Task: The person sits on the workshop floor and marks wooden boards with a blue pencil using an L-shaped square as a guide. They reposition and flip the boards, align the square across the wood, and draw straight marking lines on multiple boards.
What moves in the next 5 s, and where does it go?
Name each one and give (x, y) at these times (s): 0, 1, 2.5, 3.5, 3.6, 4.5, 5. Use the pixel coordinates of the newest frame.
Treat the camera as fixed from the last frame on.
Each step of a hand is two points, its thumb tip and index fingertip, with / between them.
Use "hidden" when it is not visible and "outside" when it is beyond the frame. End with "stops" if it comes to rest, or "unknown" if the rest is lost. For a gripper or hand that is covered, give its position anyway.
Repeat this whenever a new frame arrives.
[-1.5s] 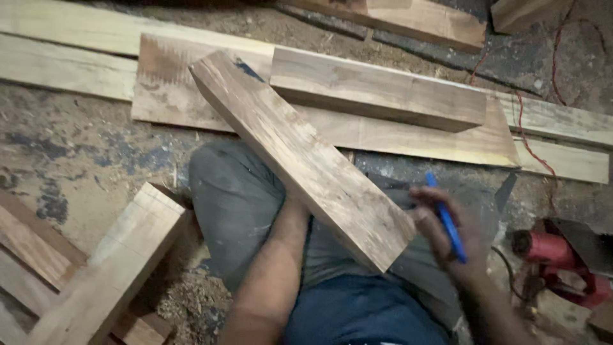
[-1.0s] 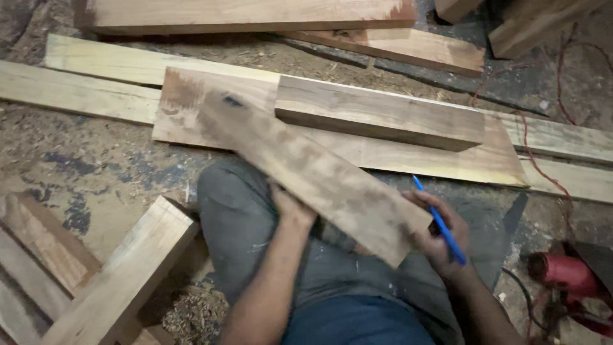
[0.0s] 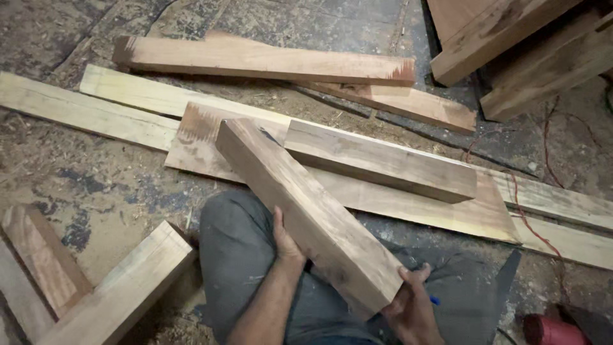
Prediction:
wooden block with pale edges and a dark knot: (308, 217) (302, 195) (305, 191) (316, 196) (316, 194) (338, 190) (310, 196)
blue pencil: (434, 300) (399, 239) (430, 265) (455, 294) (453, 294) (458, 258) (441, 287)
left hand: (272, 207)/(296, 194) (302, 201)/(287, 193) (308, 200)/(287, 196) (274, 188)/(298, 173) (273, 186)/(297, 169) (291, 185)/(297, 182) (264, 192)/(286, 177)
right hand: (405, 267)/(388, 261) (376, 229)/(375, 222) (406, 270)/(406, 265) (430, 288)/(440, 252) (430, 285)/(439, 252) (443, 237)/(429, 235) (423, 269)/(411, 258)

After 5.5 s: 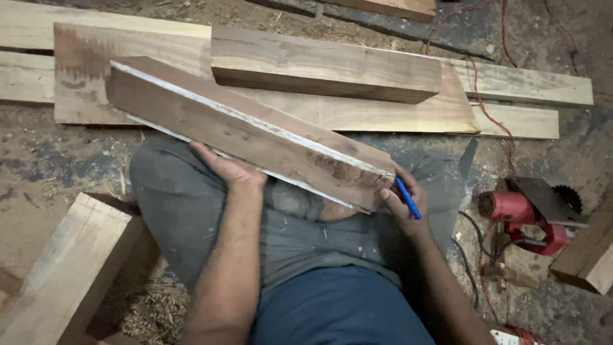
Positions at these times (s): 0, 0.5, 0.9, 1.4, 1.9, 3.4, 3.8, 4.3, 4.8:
wooden block with pale edges and a dark knot: (251, 132) (250, 136) (230, 142) (235, 166) (258, 161) (300, 153) (274, 144) (478, 84) (397, 127)
blue pencil: (407, 196) (411, 203) (398, 212) (396, 241) (366, 116) (230, 149) (333, 153) (574, 145) hidden
left hand: (190, 145)/(212, 111) (189, 154)/(211, 118) (172, 160)/(190, 111) (223, 141)/(237, 122) (254, 140)/(267, 128) (286, 131)/(299, 116) (256, 128)/(293, 113) (354, 67)/(374, 33) (264, 140)/(268, 121)
right hand: (384, 193)/(388, 163) (382, 205)/(397, 160) (365, 231)/(392, 182) (369, 257)/(395, 227) (330, 116)/(314, 103) (208, 137)/(191, 117) (298, 157)/(296, 114) (544, 137)/(579, 60) (428, 131)/(410, 119)

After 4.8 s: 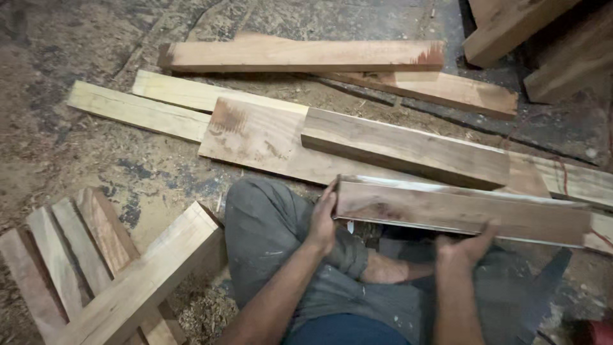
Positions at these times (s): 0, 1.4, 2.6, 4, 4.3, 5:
wooden block with pale edges and a dark knot: (460, 211) (406, 194) (406, 189) (373, 183) (377, 182) (375, 194)
blue pencil: hidden (568, 228) (570, 226) (496, 225) (492, 221) (513, 225)
left hand: (328, 195)/(335, 181) (319, 185)/(303, 166) (326, 177)/(312, 150) (289, 164)/(290, 141) (291, 159)/(292, 138) (287, 156)/(282, 152)
right hand: (498, 223)/(482, 207) (545, 230)/(551, 229) (554, 233)/(552, 230) (473, 227)/(491, 216) (454, 223)/(489, 216) (473, 219)/(498, 218)

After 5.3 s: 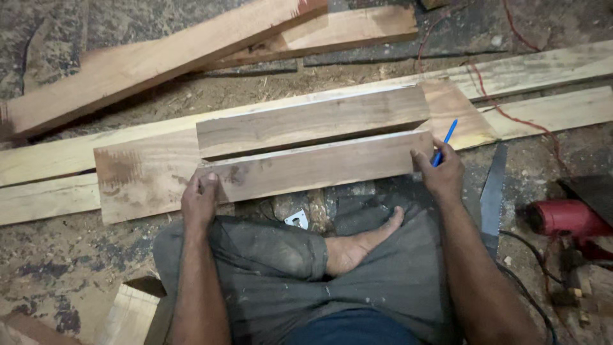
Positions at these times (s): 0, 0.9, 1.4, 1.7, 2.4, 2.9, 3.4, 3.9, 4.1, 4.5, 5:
wooden block with pale edges and a dark knot: (318, 166) (336, 156) (336, 157) (320, 161) (324, 174) (322, 162) (338, 154) (342, 148) (340, 149) (331, 153) (309, 163)
blue pencil: (444, 143) (442, 136) (448, 132) (442, 142) (435, 151) (439, 147) (447, 136) (461, 143) (462, 144) (455, 144) (434, 141)
left hand: (213, 175)/(207, 171) (225, 166)/(212, 148) (231, 168)/(219, 154) (225, 169)/(214, 157) (211, 179)/(202, 173) (214, 183)/(194, 162) (227, 163)/(213, 141) (242, 160)/(228, 140) (241, 157)/(230, 139) (239, 162)/(236, 151) (216, 177)/(205, 158)
right hand: (413, 152)/(432, 140) (418, 165)/(433, 150) (424, 165)/(439, 150) (423, 162)/(432, 147) (415, 178)/(428, 154) (420, 168)/(437, 147) (424, 160)/(441, 138) (434, 154)/(449, 138) (433, 152)/(445, 137) (427, 157)/(450, 136) (413, 166)/(430, 140)

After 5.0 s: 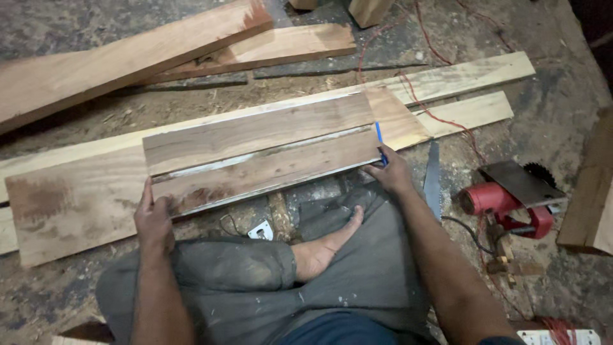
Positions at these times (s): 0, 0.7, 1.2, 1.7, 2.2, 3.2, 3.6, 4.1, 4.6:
wooden block with pale edges and a dark knot: (268, 172) (279, 166) (295, 160) (282, 170) stops
blue pencil: (380, 144) (382, 141) (393, 142) (390, 206) (445, 285) (446, 206) (356, 181) (387, 172) (381, 179)
L-shaped metal square: hidden hidden hidden hidden (419, 259) (385, 217) (277, 172) (271, 145) (276, 156)
left hand: (167, 197)/(152, 178) (162, 187)/(147, 169) (144, 170)/(162, 158) (227, 215)/(226, 205) (242, 204)/(242, 195) (350, 242)/(353, 197) (267, 241)/(280, 219) (225, 102)/(219, 113) (257, 115)/(249, 108)
right hand: (364, 168)/(376, 143) (365, 166)/(380, 143) (368, 155)/(387, 130) (378, 201)/(378, 195) (429, 281)/(441, 279) (434, 232)/(451, 229) (339, 194)/(351, 180) (369, 179)/(378, 172) (374, 185)/(375, 173)

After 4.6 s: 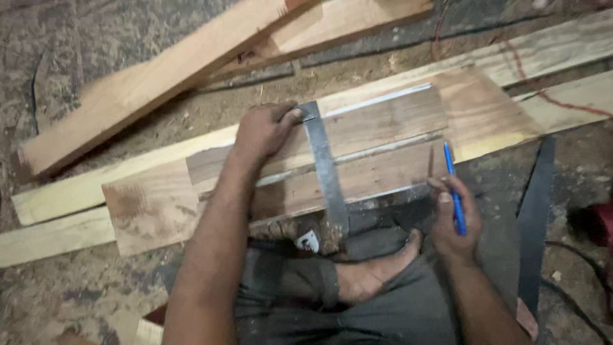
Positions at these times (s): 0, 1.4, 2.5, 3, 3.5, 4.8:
blue pencil: (454, 189) (380, 163) (380, 189) (374, 188) (397, 207) (434, 193)
L-shaped metal square: (324, 158) (328, 153) (334, 153) (334, 153) (336, 152) (344, 148)
left hand: (300, 116)/(294, 105) (308, 120)/(297, 100) (313, 118)/(302, 99) (313, 119)/(301, 98) (314, 119)/(302, 97) (321, 115)/(309, 101)
right hand: (443, 196)/(447, 179) (371, 162)/(372, 149) (361, 180)/(361, 171) (354, 180)/(356, 171) (374, 198)/(376, 188) (404, 186)/(408, 178)

